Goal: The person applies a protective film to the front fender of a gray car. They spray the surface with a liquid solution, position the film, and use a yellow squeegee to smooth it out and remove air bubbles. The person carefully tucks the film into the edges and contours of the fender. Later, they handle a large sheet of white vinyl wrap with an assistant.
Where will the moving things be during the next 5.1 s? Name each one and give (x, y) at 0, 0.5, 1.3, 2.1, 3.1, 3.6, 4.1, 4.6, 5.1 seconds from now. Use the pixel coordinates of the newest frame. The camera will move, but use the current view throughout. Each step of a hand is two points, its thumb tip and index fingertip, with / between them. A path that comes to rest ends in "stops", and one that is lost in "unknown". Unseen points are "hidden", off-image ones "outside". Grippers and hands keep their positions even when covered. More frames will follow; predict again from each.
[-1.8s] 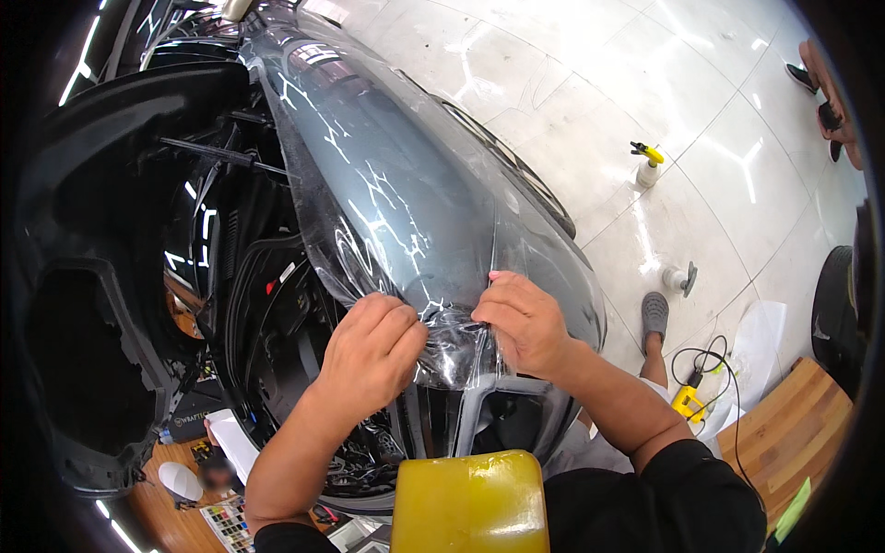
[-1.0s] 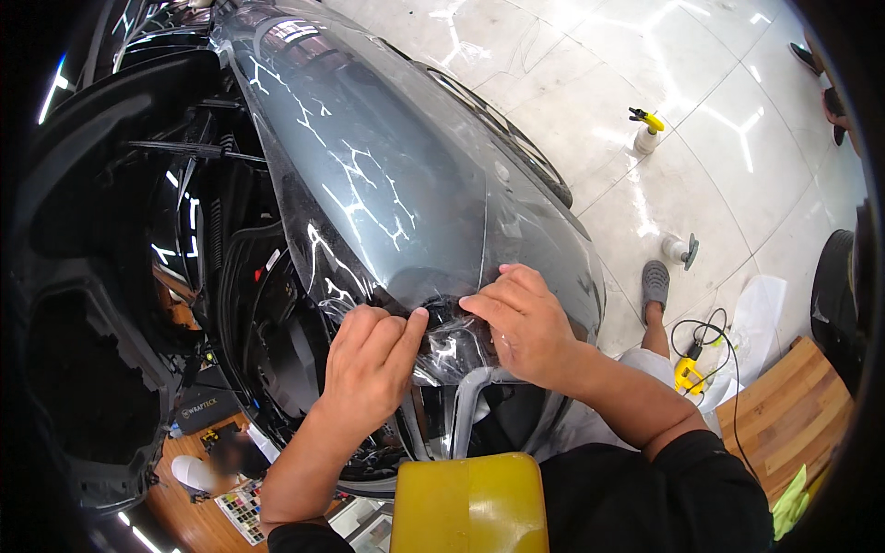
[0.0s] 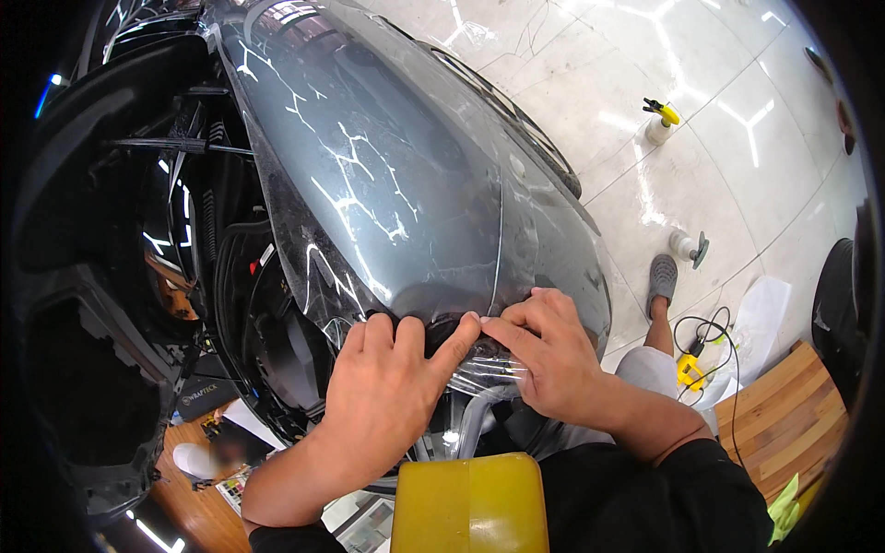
yellow squeegee: (469, 506) (486, 502) (338, 97) (576, 292) (479, 256) (480, 295) (485, 296) (435, 238) (453, 341)
clear protective film: (373, 173) (385, 166) (355, 158) (354, 152) (358, 176) (349, 178) (358, 163) (362, 177) (369, 175)
left hand: (419, 367)/(469, 319) (422, 369)/(471, 319) (439, 370)/(480, 317) (432, 375)/(476, 321) (436, 377)/(473, 328) (387, 338)/(384, 317) (418, 335)/(419, 337) (430, 344)/(430, 369) (434, 348)/(434, 373)
right hand: (518, 356)/(488, 321) outside/(500, 545) (381, 90)/(344, 96) (577, 256)/(545, 248) (492, 262)/(487, 224) (498, 302)/(493, 285) (507, 303)/(496, 286) (463, 226)/(469, 193) (477, 316)/(423, 318)

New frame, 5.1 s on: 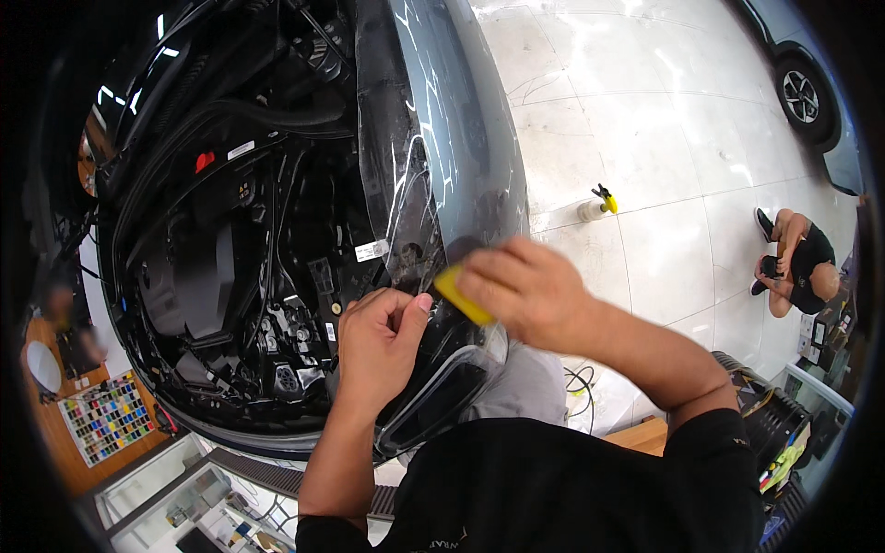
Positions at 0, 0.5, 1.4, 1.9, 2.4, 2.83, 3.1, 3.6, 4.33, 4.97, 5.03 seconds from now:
yellow squeegee: (467, 293) (492, 249) (487, 140) (481, 131) (465, 271) (491, 303) (494, 109) (491, 228) (466, 262) (486, 26) (475, 74)
clear protective film: (442, 131) (442, 137) (437, 108) (429, 84) (437, 99) (429, 113) (443, 121) (441, 119) (447, 115) (439, 97) (427, 99)
left hand: (426, 298)/(412, 322) (427, 303)/(416, 317) (402, 206)/(405, 218) (394, 218)/(399, 226) (397, 224)/(393, 231) (380, 218)/(374, 225) (371, 214)/(364, 217) (411, 314)/(355, 279) (406, 267)/(366, 232) (338, 271)/(337, 256) (332, 274)/(330, 261)
right hand: (492, 279)/(458, 265) (496, 255)/(500, 234) (487, 160)/(480, 134) (480, 147)/(451, 128) (477, 186)/(443, 164) (504, 284)/(480, 263) (503, 145)/(483, 119) (496, 235)/(498, 216) (478, 270)/(479, 248) (493, 40)/(479, 29) (491, 97)/(468, 81)

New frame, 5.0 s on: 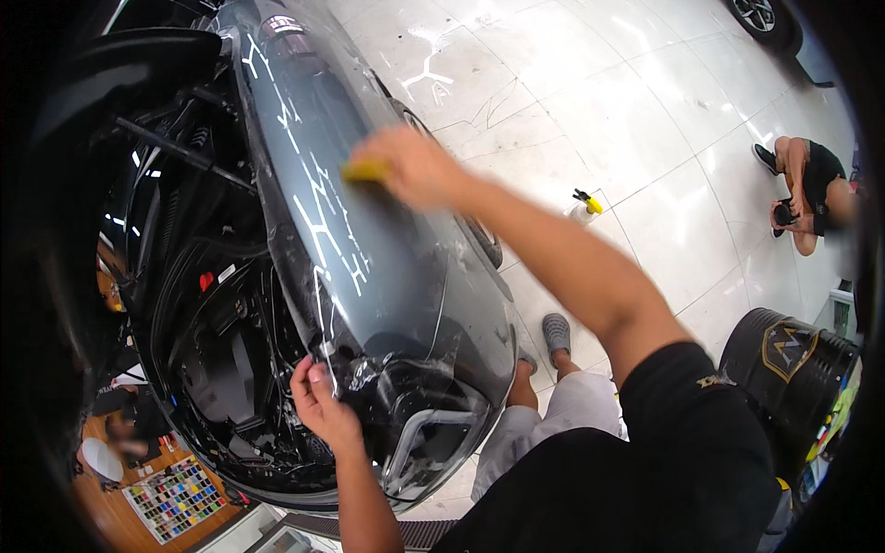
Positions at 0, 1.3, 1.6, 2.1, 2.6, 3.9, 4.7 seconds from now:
yellow squeegee: (366, 170) (405, 104) (291, 57) (270, 96) (417, 177) (438, 547) hidden
clear protective film: (346, 200) (325, 162) (328, 167) (346, 191) (345, 189) hidden hidden
left hand: (311, 373)/(310, 361) (322, 376)/(328, 379) (325, 369)/(329, 365) (323, 348)/(329, 341) (329, 337)/(335, 331) (429, 545)/(427, 533) (420, 537)/(426, 531)
right hand: (387, 185)/(364, 178) (398, 100)/(398, 103) (309, 58)/(295, 59) (290, 96)/(279, 94) (434, 192)/(408, 176) outside (262, 540)/(257, 536)

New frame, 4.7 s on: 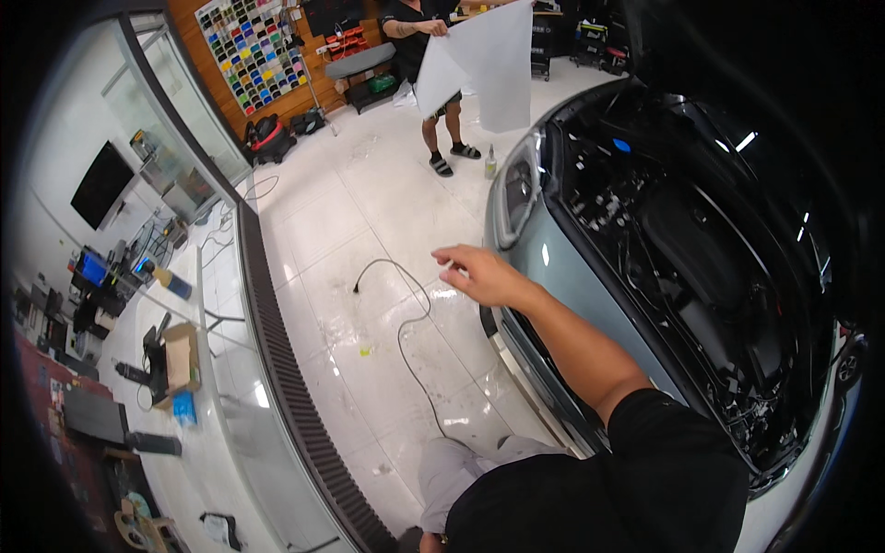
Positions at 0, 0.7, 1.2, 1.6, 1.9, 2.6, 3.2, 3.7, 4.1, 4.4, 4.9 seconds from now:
large white wrap sheet: (481, 62) (481, 62) (481, 62) (481, 62) (498, 77) (546, 76) (486, 88) (454, 79) (476, 69) (490, 68) (509, 66)
left hand: (446, 512)/(437, 507) (338, 358)/(337, 360) (321, 263)/(326, 268) (354, 151)/(357, 156) (370, 158)/(373, 163) (384, 124)/(387, 126) (379, 143)/(382, 146) (428, 62)/(434, 49) (446, 48)/(449, 38) (426, 109)/(431, 107) (409, 126)/(413, 126)
right hand: (443, 277)/(437, 257) (476, 147)/(483, 145) (409, 118)/(432, 100) (421, 105)/(430, 105) (462, 113)/(466, 117) (535, 71)/(542, 82) (450, 123)/(457, 131) (405, 119)/(405, 124) (425, 48)/(442, 57) unknown

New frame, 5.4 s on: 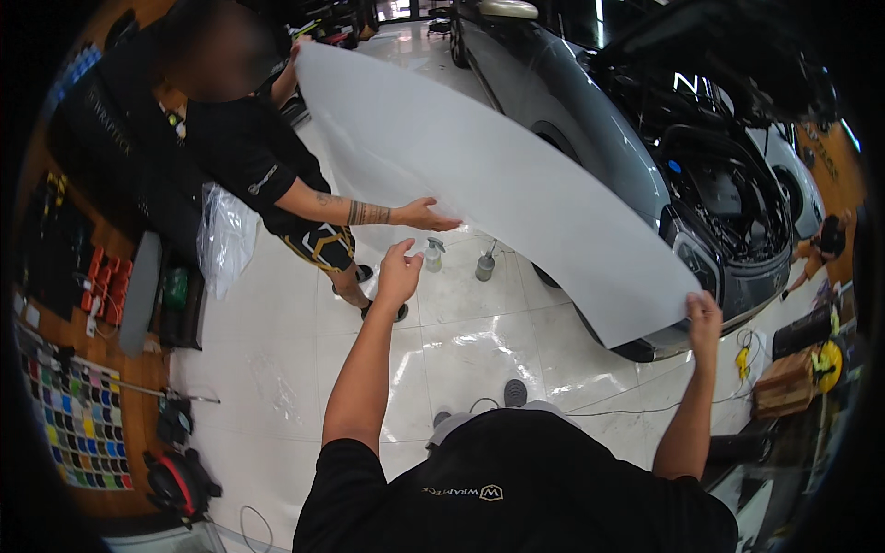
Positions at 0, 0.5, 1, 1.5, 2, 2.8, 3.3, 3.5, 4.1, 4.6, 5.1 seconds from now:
large white wrap sheet: (477, 173) (502, 172) (466, 153) (524, 99) (552, 145) (603, 136) (603, 128) (598, 125) (599, 118) (599, 133) (594, 138)
left hand: (420, 256)/(412, 241) (442, 255)/(433, 238) (451, 337)/(443, 325) (437, 369)/(429, 359) (432, 382)/(424, 375) (554, 237)/(547, 232) (585, 171)/(585, 183) (581, 158)/(577, 172) (601, 146)/(580, 153) (580, 182)/(576, 187) (587, 179)/(574, 176)
right hand: (690, 297)/(688, 297) (632, 298)/(630, 297) (648, 280)/(645, 287) (699, 179)/(699, 182) (660, 237)/(659, 240) (697, 255)/(697, 261) (670, 289)/(668, 287) (637, 288)/(637, 285) (695, 287)/(692, 295) (707, 298)/(704, 307) (710, 299)/(708, 309)

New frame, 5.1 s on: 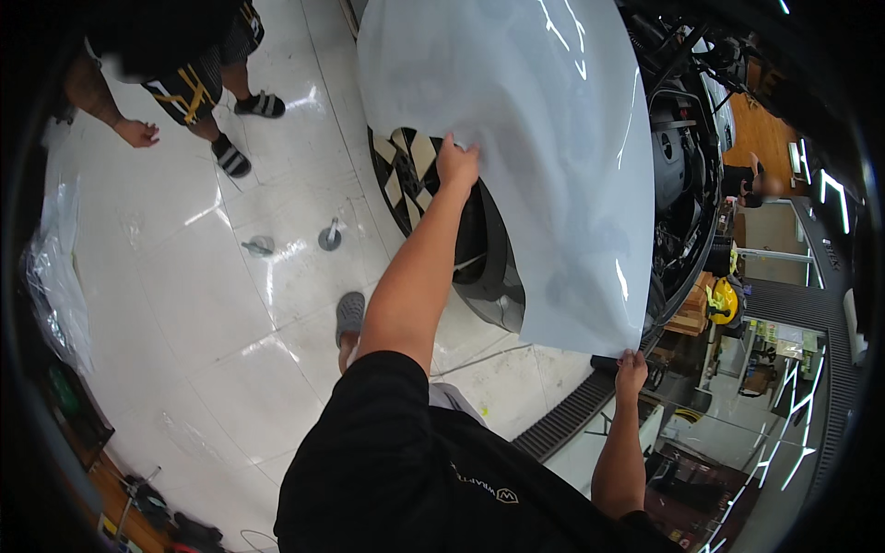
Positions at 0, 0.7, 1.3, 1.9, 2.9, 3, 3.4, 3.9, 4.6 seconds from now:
large white wrap sheet: (519, 118) (514, 94) (522, 69) (536, 62) (584, 195) (600, 241) (605, 360) (421, 479) (456, 504)
left hand: (478, 151)/(451, 135) (480, 155)/(462, 139) (554, 67)/(492, 49) (511, 17)/(465, 10) (522, 458)/(520, 442) (504, 479)/(497, 466) (437, 523)/(424, 502) outside/(332, 544) outside
right hand: (629, 351)/(623, 359) (621, 357)/(619, 361) (620, 350)/(616, 356) (663, 355)/(657, 357) (521, 453)/(528, 451) (503, 472)/(511, 472) (434, 523)/(444, 521) outside outside

